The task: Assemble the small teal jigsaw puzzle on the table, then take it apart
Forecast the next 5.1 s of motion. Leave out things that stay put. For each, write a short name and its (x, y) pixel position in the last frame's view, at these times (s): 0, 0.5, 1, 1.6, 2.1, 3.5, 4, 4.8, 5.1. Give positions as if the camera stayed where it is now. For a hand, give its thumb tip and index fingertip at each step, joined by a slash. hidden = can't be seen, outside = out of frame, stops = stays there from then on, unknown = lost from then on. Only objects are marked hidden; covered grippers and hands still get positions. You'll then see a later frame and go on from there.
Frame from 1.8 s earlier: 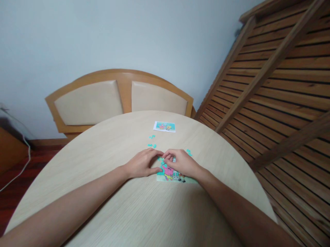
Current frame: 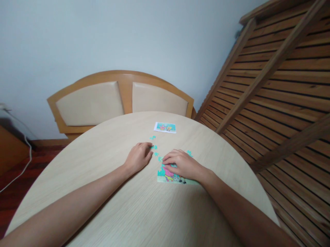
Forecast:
partly assembled teal cartoon jigsaw puzzle: (176, 172) (176, 172) (176, 172) (176, 172) (177, 172) (168, 170) stops
small teal puzzle piece: (152, 139) (152, 139) (152, 139) (152, 139) (152, 139) (152, 139) (151, 138) (146, 145) (150, 150)
small teal puzzle piece: hidden hidden hidden hidden (178, 149) (183, 159) (183, 159) (183, 159) hidden
left hand: (151, 152)/(152, 147) (151, 151)/(152, 149) (155, 156)/(155, 154) (161, 159)/(158, 159) (166, 189)/(176, 177) (154, 154)/(157, 150) (152, 147)/(153, 139) (145, 144)/(147, 145) (150, 151)/(150, 152)
right hand: (165, 167)/(162, 167) (167, 168)/(163, 169) (168, 168)/(163, 168) (165, 163)/(163, 159) (178, 146)/(176, 146) (182, 151)/(182, 152) (182, 149)/(181, 149) (182, 150)/(180, 150) (170, 157)/(168, 156)

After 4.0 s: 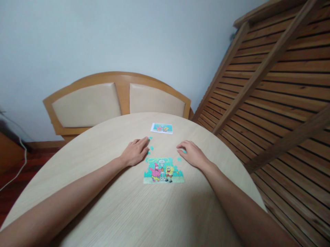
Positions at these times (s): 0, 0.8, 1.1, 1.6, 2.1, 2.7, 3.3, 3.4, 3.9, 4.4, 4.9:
small teal puzzle piece: (147, 139) (142, 146) (146, 151) (152, 159) hidden hidden hidden hidden hidden hidden hidden
small teal puzzle piece: hidden hidden hidden hidden (172, 152) (174, 157) (172, 159) stops
small teal puzzle piece: hidden hidden hidden hidden hidden hidden hidden hidden (186, 156) (179, 160) (178, 159)
left hand: (148, 148)/(150, 140) (142, 145)/(144, 146) (146, 152)/(147, 153) (157, 162)/(152, 161) (158, 188)/(166, 178) stops
right hand: (179, 150)/(177, 149) (178, 151)/(177, 150) (166, 158)/(164, 157) (156, 164)/(152, 160) (173, 152)/(171, 151) (173, 157)/(174, 157) (175, 162)/(174, 159) (174, 162)/(174, 159) (180, 160)/(179, 157) stops

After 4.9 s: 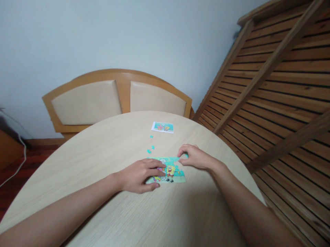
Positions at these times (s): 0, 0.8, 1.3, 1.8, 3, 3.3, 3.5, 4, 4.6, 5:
right hand: (181, 161)/(178, 158) (177, 160)/(179, 154) (178, 156)/(177, 152) (180, 155)/(178, 154) (177, 158)/(176, 158) (177, 158)/(175, 159) (177, 158)/(176, 159) (175, 158)/(176, 158) (185, 158)/(183, 153) (185, 162)/(185, 158)

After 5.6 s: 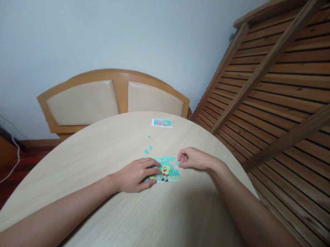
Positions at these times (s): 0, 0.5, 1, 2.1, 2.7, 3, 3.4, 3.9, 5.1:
small teal puzzle piece: hidden hidden hidden hidden (180, 154) (180, 155) (180, 157) (179, 158) (173, 161)
right hand: (180, 167)/(178, 163) (177, 166)/(177, 163) (177, 166)/(177, 163) (178, 168)/(176, 168) (184, 154)/(182, 150) (182, 155)/(178, 154) (183, 158)/(179, 155) (181, 159)/(182, 155) (173, 163)/(174, 163)

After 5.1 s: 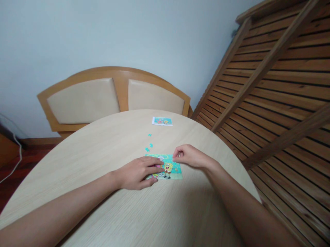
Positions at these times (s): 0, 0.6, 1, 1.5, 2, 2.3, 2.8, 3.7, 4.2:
small teal puzzle piece: (147, 149) (147, 149) (148, 149) (145, 150) (143, 151) (144, 152) (145, 153) (146, 157) (147, 159)
left hand: (156, 181)/(165, 173) (157, 180)/(166, 172) (148, 151)/(151, 149) (145, 152)/(146, 151) (143, 152)/(145, 152) (142, 152)/(145, 150) (142, 154)/(146, 153) (146, 159)/(145, 158) (147, 160)/(145, 162)
right hand: (173, 161)/(174, 160) (177, 163)/(178, 168) (175, 162)/(177, 166) (177, 153)/(178, 157) (176, 152)/(173, 154) (176, 152)/(174, 154) (176, 152)/(173, 154) (171, 156)/(168, 158) (168, 158)/(166, 160)

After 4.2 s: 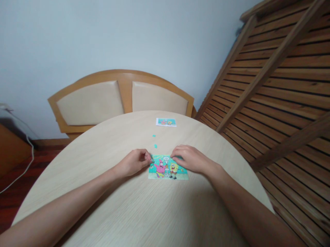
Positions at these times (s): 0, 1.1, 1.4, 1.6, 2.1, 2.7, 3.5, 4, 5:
small teal puzzle piece: (155, 146) (155, 146) (155, 146) (155, 146) (156, 145) (172, 150) (182, 159) stops
left hand: (152, 161)/(149, 163) (151, 164)/(151, 166) (151, 163)/(152, 164) (151, 164)/(151, 158) (154, 166)/(152, 150) (154, 166)/(153, 151) (153, 166)/(152, 153) (153, 166)/(152, 153) (154, 143)/(154, 144)
right hand: (173, 158)/(171, 160) (171, 163)/(170, 162) (170, 161)/(170, 162) (168, 157)/(168, 158) (157, 147)/(155, 144) (171, 151)/(171, 148) (182, 161)/(182, 160) stops

